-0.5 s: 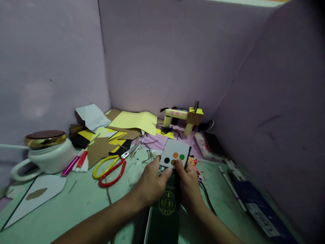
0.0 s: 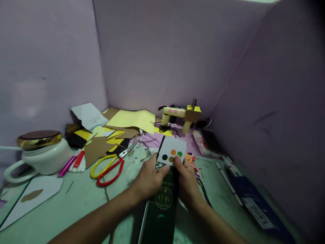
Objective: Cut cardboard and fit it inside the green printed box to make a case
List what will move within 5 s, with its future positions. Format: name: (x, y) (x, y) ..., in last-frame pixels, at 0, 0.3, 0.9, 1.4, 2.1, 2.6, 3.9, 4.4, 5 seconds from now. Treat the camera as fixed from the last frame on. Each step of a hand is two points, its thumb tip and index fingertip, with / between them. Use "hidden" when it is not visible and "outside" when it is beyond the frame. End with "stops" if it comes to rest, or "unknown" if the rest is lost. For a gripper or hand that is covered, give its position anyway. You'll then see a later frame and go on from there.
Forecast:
green printed box with white color-dot card: (164, 193) (157, 187) (161, 189) (165, 192) (167, 193) (169, 193) (163, 195) (164, 189) (165, 190)
left hand: (169, 165)/(168, 155) (165, 158)/(162, 155) (169, 159)/(162, 153) (173, 162)/(168, 157) (174, 164)/(169, 158) (177, 170)/(171, 159) (168, 161)/(166, 160) (167, 160)/(161, 160) (169, 162)/(163, 161)
right hand: (175, 155)/(170, 154) (174, 152)/(162, 148) (177, 151)/(164, 150) (176, 156)/(173, 160) (176, 156)/(173, 156) (177, 155)/(175, 158) (171, 157)/(168, 157) (170, 161)/(169, 163) (173, 156)/(176, 171)

